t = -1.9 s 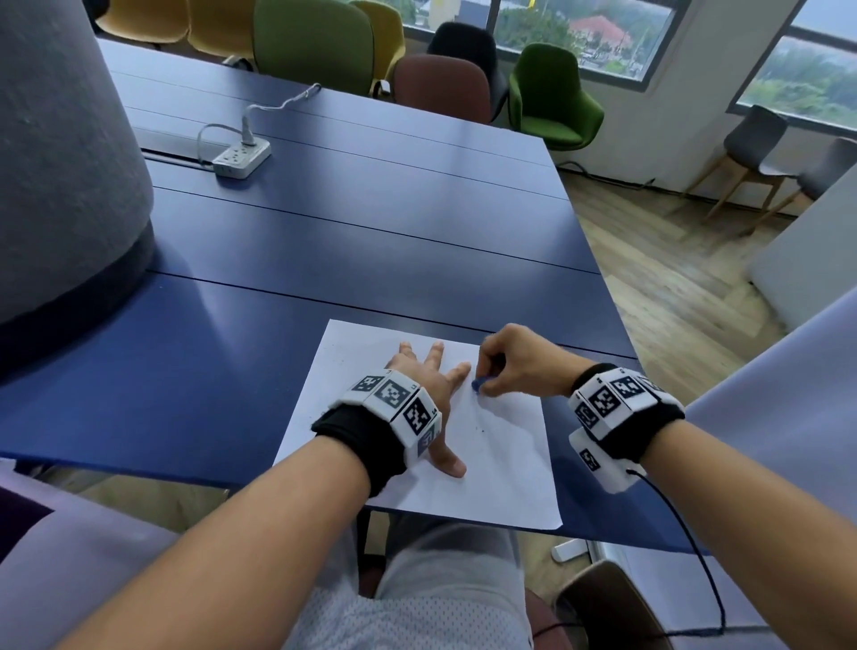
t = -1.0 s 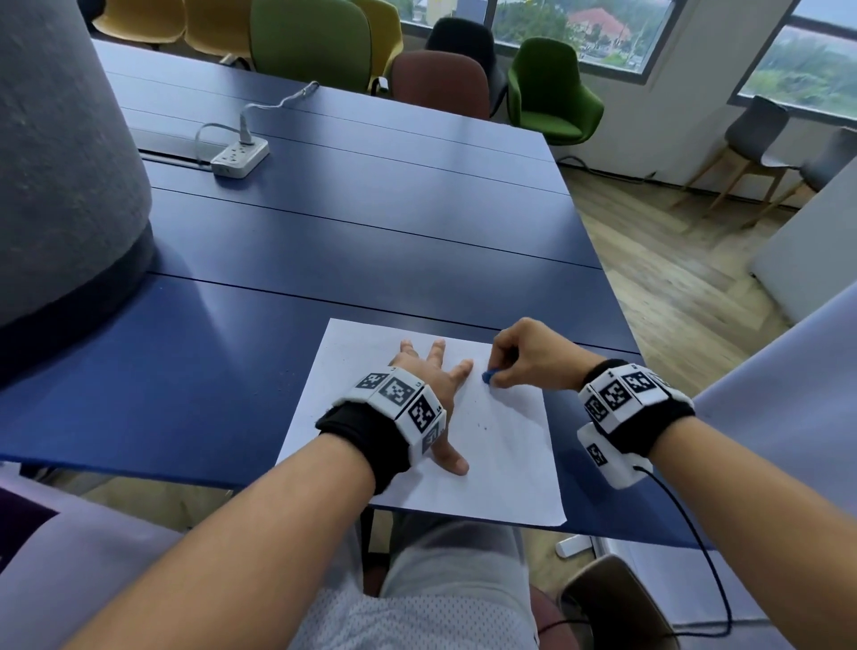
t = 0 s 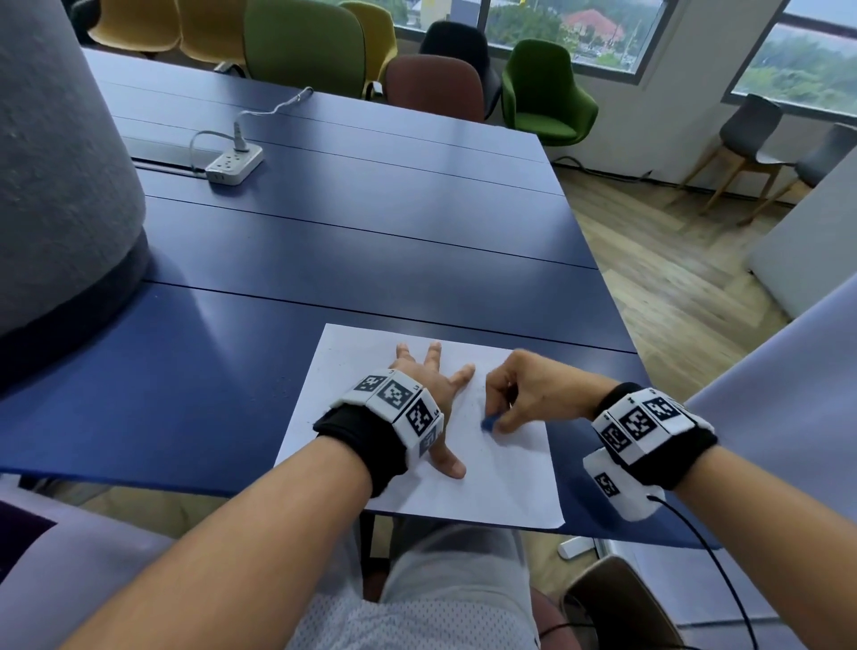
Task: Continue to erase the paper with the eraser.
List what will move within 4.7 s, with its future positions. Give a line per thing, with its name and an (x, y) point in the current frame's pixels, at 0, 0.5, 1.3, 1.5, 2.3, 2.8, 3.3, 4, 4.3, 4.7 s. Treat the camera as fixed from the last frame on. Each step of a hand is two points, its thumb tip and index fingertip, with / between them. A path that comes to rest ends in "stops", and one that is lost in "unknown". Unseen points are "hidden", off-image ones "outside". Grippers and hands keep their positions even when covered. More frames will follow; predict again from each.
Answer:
small blue eraser: (489, 423) (487, 436) (489, 396) (497, 370) (500, 403) (502, 378) (494, 420) (496, 425) (503, 430) (506, 399)
right hand: (492, 434)/(495, 425) (492, 447)/(495, 438) (490, 405)/(492, 398) (498, 376)/(500, 371) (501, 409)/(504, 401) (503, 382)/(505, 376) (495, 428)/(491, 421) (497, 427)/(499, 421) (501, 435)/(504, 428) (500, 406)/(507, 397)

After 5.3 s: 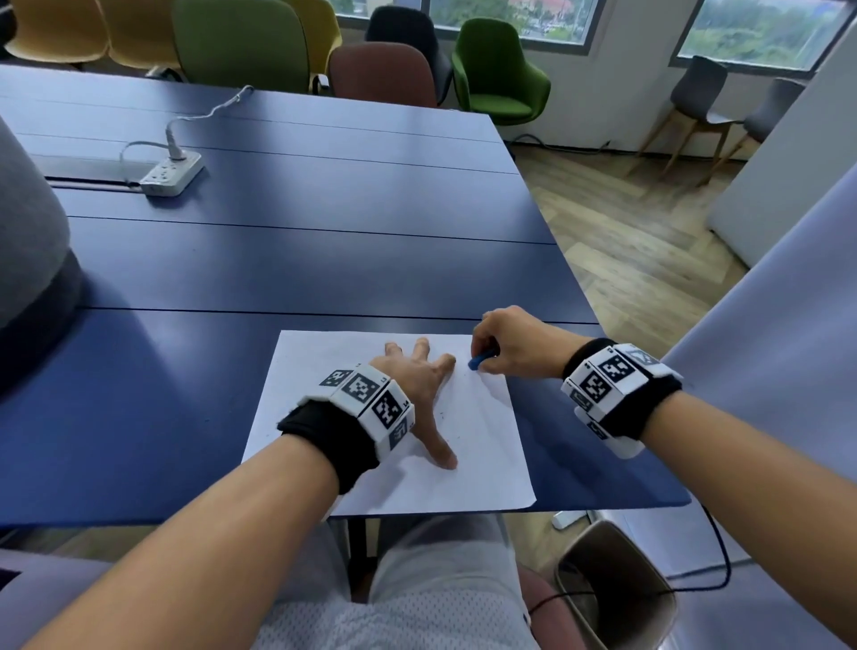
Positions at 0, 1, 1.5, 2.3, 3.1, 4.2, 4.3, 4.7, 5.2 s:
small blue eraser: (478, 360) (471, 388) (487, 419) (475, 355) (480, 398) (497, 425) (502, 437) (492, 401) (484, 414)
left hand: (451, 471)/(447, 368) (453, 470)/(454, 362) (453, 473)/(455, 357) (449, 468)/(449, 350) (456, 471)/(465, 355) (457, 470)/(464, 354) (456, 471)/(463, 355) (457, 473)/(462, 370) (465, 495)/(452, 370)
right hand: (475, 367)/(479, 363) (470, 398)/(475, 391) (490, 429)/(492, 423) (479, 360)/(483, 358) (475, 408)/(480, 403) (498, 445)/(502, 436) (503, 452)/(508, 442) (497, 412)/(502, 411) (482, 431)/(486, 423)

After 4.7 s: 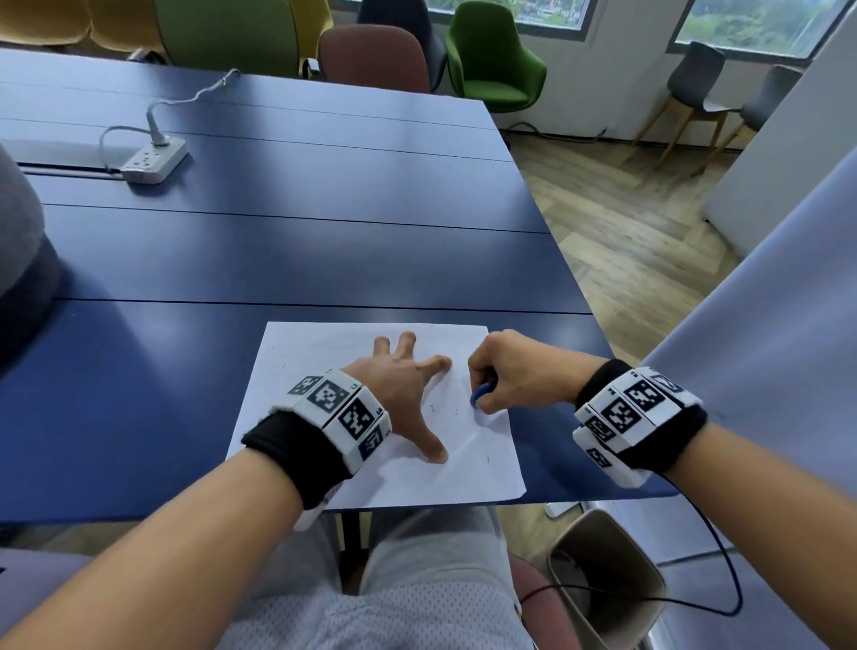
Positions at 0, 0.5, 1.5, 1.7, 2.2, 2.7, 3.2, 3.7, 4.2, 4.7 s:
small blue eraser: (481, 393) (472, 405) (466, 439) (470, 373) (481, 401) (463, 345) (448, 356) (441, 360) (473, 385) (480, 425)
left hand: (445, 465)/(451, 361) (452, 488)/(441, 361) (453, 486)/(416, 355) (452, 488)/(429, 359) (447, 489)/(443, 359) (445, 485)/(429, 352) (446, 484)/(428, 352) (449, 485)/(418, 349) stops
right hand: (486, 404)/(491, 402) (470, 423)/(475, 414) (467, 463)/(472, 448) (467, 386)/(481, 378) (481, 420)/(491, 409) (460, 355)/(470, 350) (445, 369)/(454, 360) (439, 375)/(449, 367) (469, 403)/(484, 397) (478, 438)/(486, 431)

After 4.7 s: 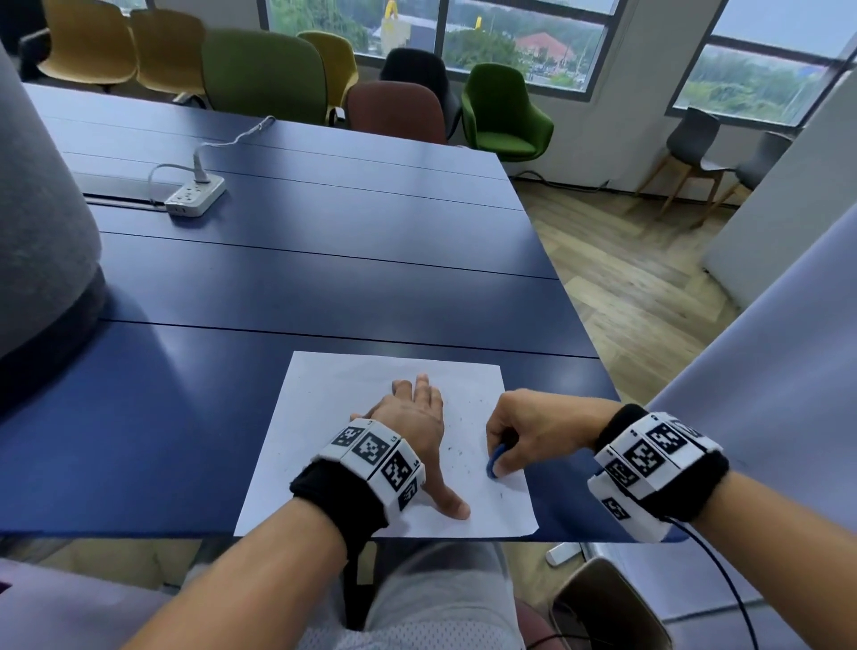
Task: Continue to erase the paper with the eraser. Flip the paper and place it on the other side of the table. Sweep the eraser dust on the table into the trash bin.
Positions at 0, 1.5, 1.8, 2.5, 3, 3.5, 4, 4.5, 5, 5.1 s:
white sheet of paper: (392, 441) (392, 425) (386, 425) (382, 335) (364, 285) (370, 233) (423, 243) (435, 279) (444, 282) (444, 282)
small blue eraser: (495, 460) (540, 394) (540, 394) (540, 394) (540, 394) (540, 394) (520, 322) (480, 281) stops
left hand: (462, 515)/(432, 383) (300, 370)/(277, 361) (293, 360)/(274, 351) (264, 269)/(273, 279) (234, 247)/(245, 255) (251, 186)/(258, 194) (341, 195)/(345, 204) (369, 242)/(366, 249) (278, 329)/(245, 303) (289, 361)/(243, 323)
right hand: (493, 472)/(501, 465) (488, 393)/(482, 361) (501, 348)/(486, 348) (510, 274)/(491, 270) (500, 252)/(476, 248) (543, 344)/(532, 330) (519, 328)/(531, 331) (479, 280)/(484, 278) (508, 344)/(510, 331) (517, 387)/(517, 370)

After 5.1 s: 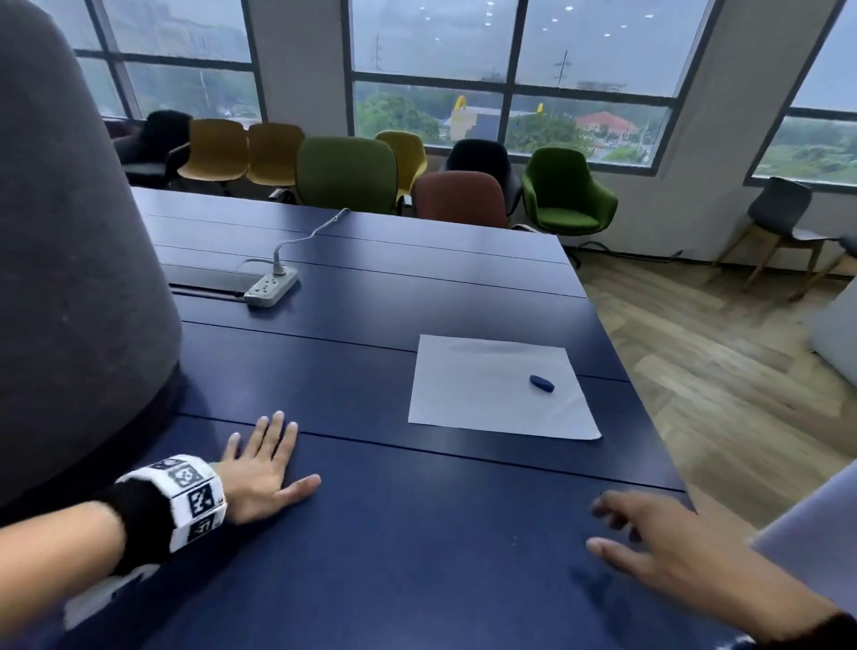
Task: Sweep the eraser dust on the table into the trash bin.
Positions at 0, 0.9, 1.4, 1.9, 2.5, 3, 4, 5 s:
left hand: (328, 474)/(291, 423) (262, 549)/(261, 477) (293, 517)/(270, 461) (519, 590)/(483, 512) (310, 601)/(259, 543) (289, 556)/(223, 515) (588, 564)/(520, 500) (443, 541)/(360, 489)
right hand: (579, 544)/(579, 514) (353, 604)/(396, 503) (356, 623)/(400, 516) (540, 599)/(602, 559) outside/(428, 536) outside/(554, 598) outside/(602, 624) outside/(630, 627)

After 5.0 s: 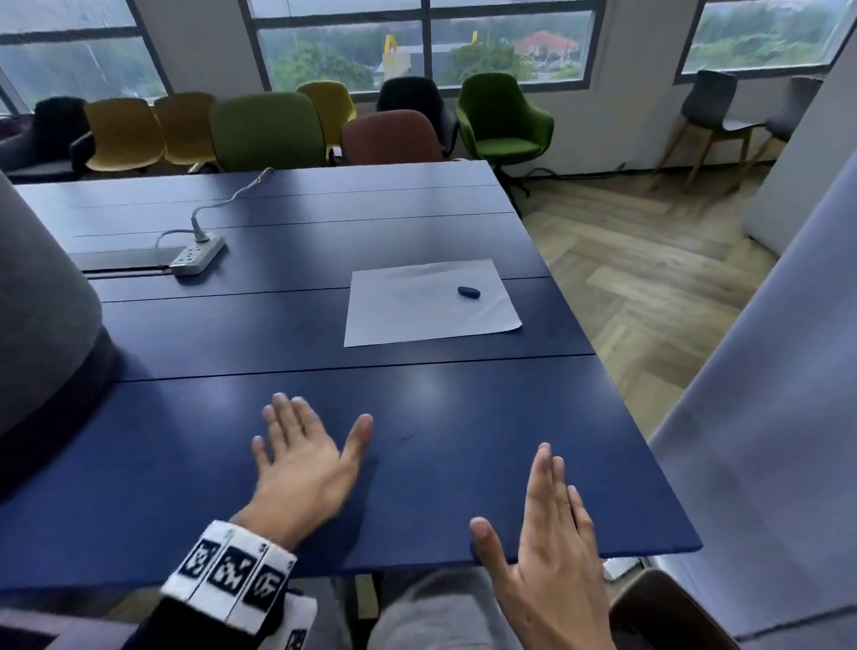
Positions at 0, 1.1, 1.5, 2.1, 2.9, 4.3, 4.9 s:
left hand: (368, 421)/(297, 402) (552, 444)/(481, 414) (460, 407)/(400, 380) (503, 439)/(438, 401) (507, 344)/(467, 322) (559, 452)/(517, 377) (559, 489)/(514, 390)
right hand: (474, 521)/(535, 454) (527, 520)/(568, 446) (563, 509)/(586, 440) (569, 512)/(583, 440) (430, 514)/(450, 500) (673, 464)/(667, 437) outside

